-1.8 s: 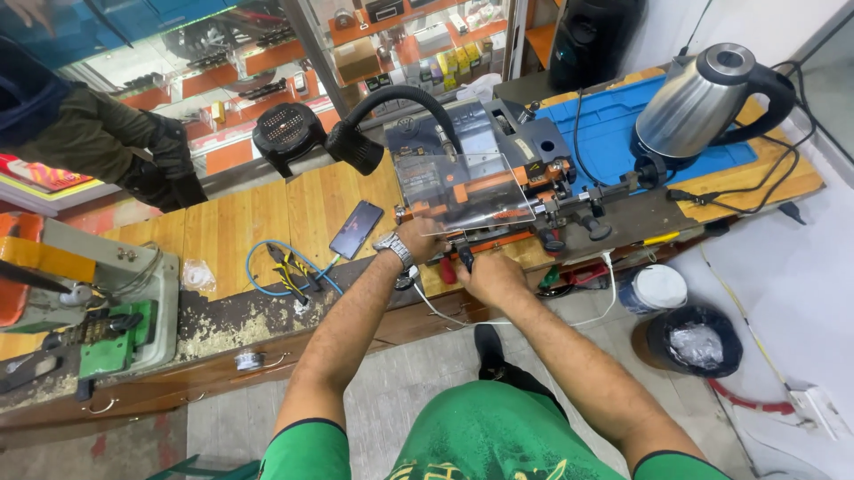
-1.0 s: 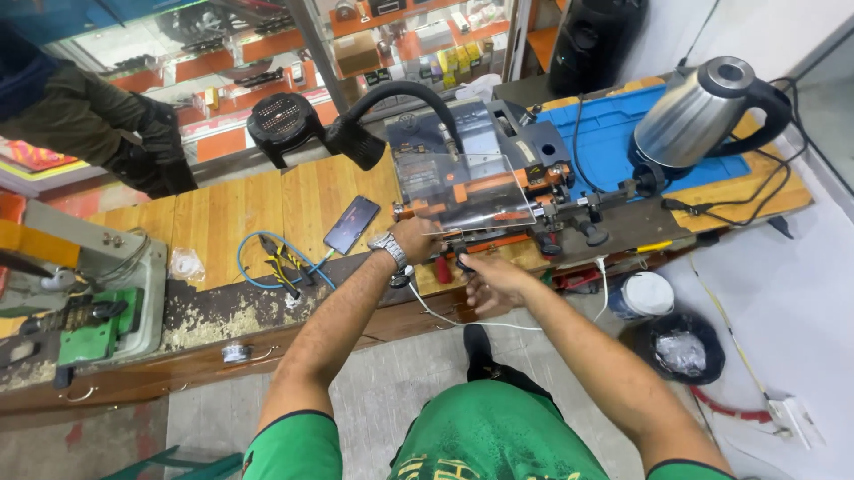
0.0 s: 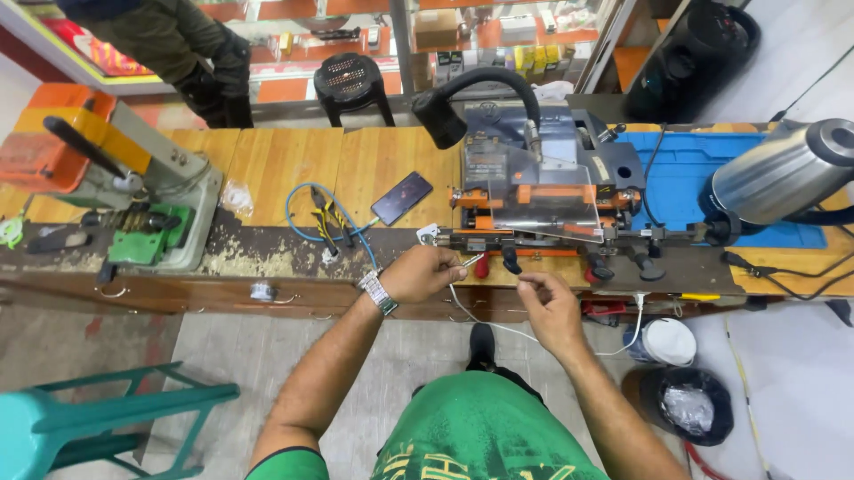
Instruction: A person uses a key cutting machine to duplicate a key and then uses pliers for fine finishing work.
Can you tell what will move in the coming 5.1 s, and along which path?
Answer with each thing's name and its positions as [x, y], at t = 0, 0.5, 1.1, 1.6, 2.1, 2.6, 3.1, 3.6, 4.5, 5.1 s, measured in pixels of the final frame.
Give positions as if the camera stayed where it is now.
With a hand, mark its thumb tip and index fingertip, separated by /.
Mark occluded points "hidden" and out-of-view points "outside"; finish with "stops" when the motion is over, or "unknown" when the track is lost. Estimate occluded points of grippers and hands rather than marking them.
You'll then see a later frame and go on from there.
small silver key: [472, 260] [463, 297] [448, 267] [428, 257] [418, 242] [408, 229] [400, 216] [414, 237] [421, 233] [421, 239]
key on a metal ring: hidden hidden hidden hidden [435, 231] [438, 232] [393, 220] [411, 244] [422, 241] [416, 251]
left hand: [463, 272]/[459, 275] [458, 309]/[454, 316] [445, 277]/[444, 286] [426, 251]/[429, 260] [423, 230]/[424, 235] [433, 238]/[431, 241] [392, 221]/[397, 226] [406, 239]/[413, 247] [417, 239]/[421, 248] [416, 245]/[426, 253]
right hand: [521, 286]/[522, 275] [473, 292]/[470, 286] [475, 277]/[469, 261] [462, 273]/[460, 269] [441, 260]/[434, 279] [435, 262]/[434, 281] [426, 262]/[448, 281] [423, 243]/[424, 233] stops

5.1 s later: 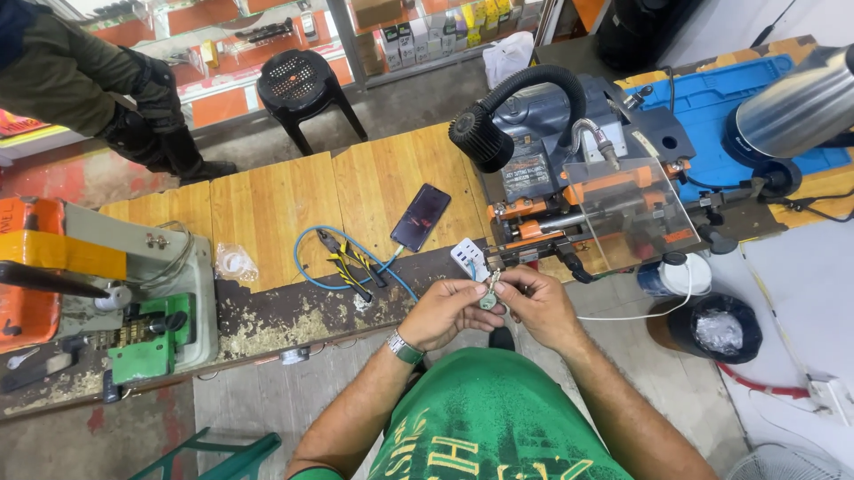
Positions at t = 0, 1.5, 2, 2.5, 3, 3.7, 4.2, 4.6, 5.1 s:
small silver key: [490, 284] [494, 286] [434, 293] [322, 335] [314, 361] [301, 370] [307, 369] stops
key on a metal ring: [488, 299] [496, 293] [434, 299] [321, 341] [312, 363] [297, 372] [304, 370] stops
left hand: [484, 290]/[497, 296] [495, 298]/[505, 293] [431, 304]/[440, 305] [320, 346]/[327, 337] [309, 361]/[312, 362] [304, 382]/[318, 373] [305, 370]/[313, 364] [307, 368]/[313, 367] [305, 366]/[307, 368]
right hand: [496, 285]/[491, 281] [499, 288]/[499, 281] [498, 356]/[491, 355] [366, 346]/[359, 337] [324, 358]/[315, 352] [316, 368]/[314, 367] [307, 367]/[308, 369] [312, 366]/[310, 360] [308, 366]/[308, 359]

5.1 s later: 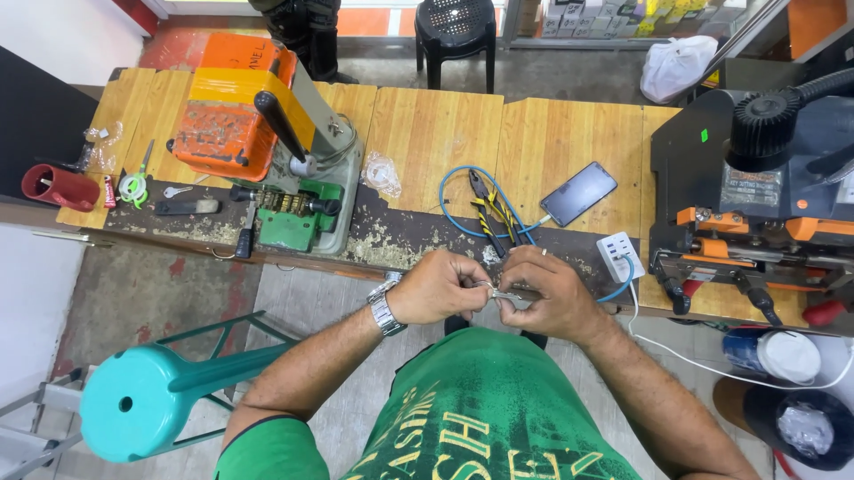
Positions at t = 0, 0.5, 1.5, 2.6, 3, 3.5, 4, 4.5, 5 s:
small silver key: [498, 293] [497, 290] [484, 284] [481, 291] [478, 275] [448, 239] [440, 250] [456, 279] [454, 269]
key on a metal ring: [495, 293] [493, 290] [480, 284] [479, 293] [474, 276] [445, 244] [434, 255] [451, 282] [450, 272]
left hand: [493, 294]/[490, 296] [490, 289]/[487, 287] [476, 286]/[476, 283] [468, 297]/[474, 295] [466, 284]/[470, 280] [442, 250]/[442, 247] [439, 257]/[435, 252] [449, 289]/[452, 283] [446, 278]/[450, 274]
right hand: [493, 295]/[502, 289] [489, 290]/[496, 284] [484, 286]/[485, 276] [478, 293]/[477, 289] [507, 279]/[507, 241] [474, 235]/[505, 223] [469, 231]/[471, 211] [462, 283]/[468, 274] [482, 258]/[490, 235]

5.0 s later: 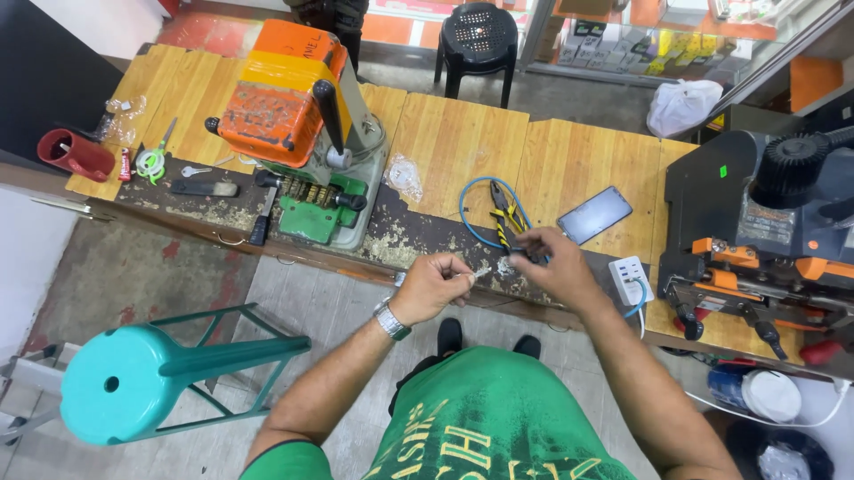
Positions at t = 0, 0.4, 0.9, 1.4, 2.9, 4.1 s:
small silver key: [480, 272] [467, 249] [450, 227] [456, 222] [465, 222] [469, 222]
key on a metal ring: [476, 275] [463, 254] [451, 234] [453, 229] [469, 228] [470, 229]
yellow and black pliers: [506, 216] [504, 216] [515, 221] [520, 242] [490, 242] [492, 241]
left hand: [473, 280]/[475, 277] [463, 259]/[466, 257] [451, 241]/[454, 239] [453, 236]/[455, 234] [473, 231]/[471, 228] [471, 232]/[471, 228]
right hand: [509, 265]/[517, 243] [497, 247]/[522, 240] [520, 259]/[514, 252] [517, 288]/[500, 265] [496, 280]/[476, 263] [500, 285]/[485, 274]

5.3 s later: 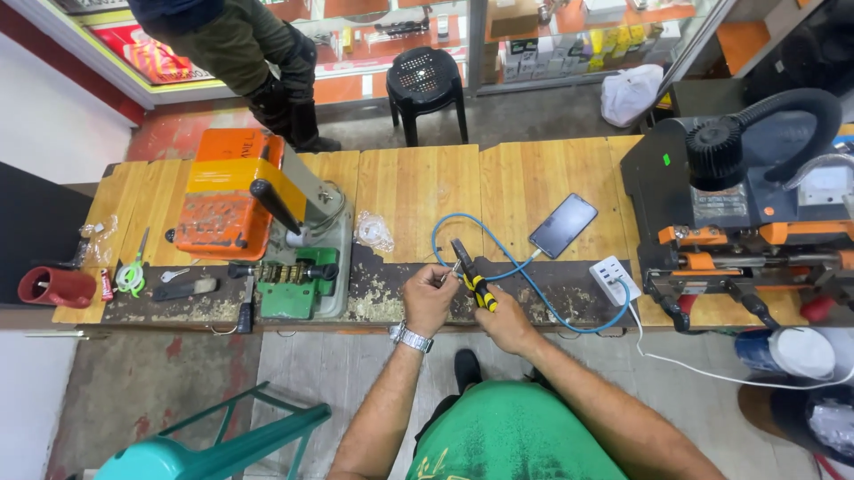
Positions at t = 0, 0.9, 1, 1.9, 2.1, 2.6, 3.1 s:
small silver key: [456, 268] [448, 271] [449, 271] [454, 276] [452, 283] stops
key on a metal ring: [456, 273] [447, 278] [449, 278] [491, 293] [541, 319] [679, 359] outside
yellow and black pliers: [474, 279] [490, 260] [485, 257] stops
left hand: [452, 277]/[452, 275] [446, 282]/[451, 277] [446, 282]/[451, 276] [456, 286]/[453, 275] [452, 290]/[448, 284] [659, 349]/[662, 334] outside
right hand: [480, 311]/[479, 307] [494, 289]/[500, 263] [489, 285]/[498, 256] [497, 286]/[494, 288] [545, 321]/[546, 327] [702, 367]/[698, 368] outside

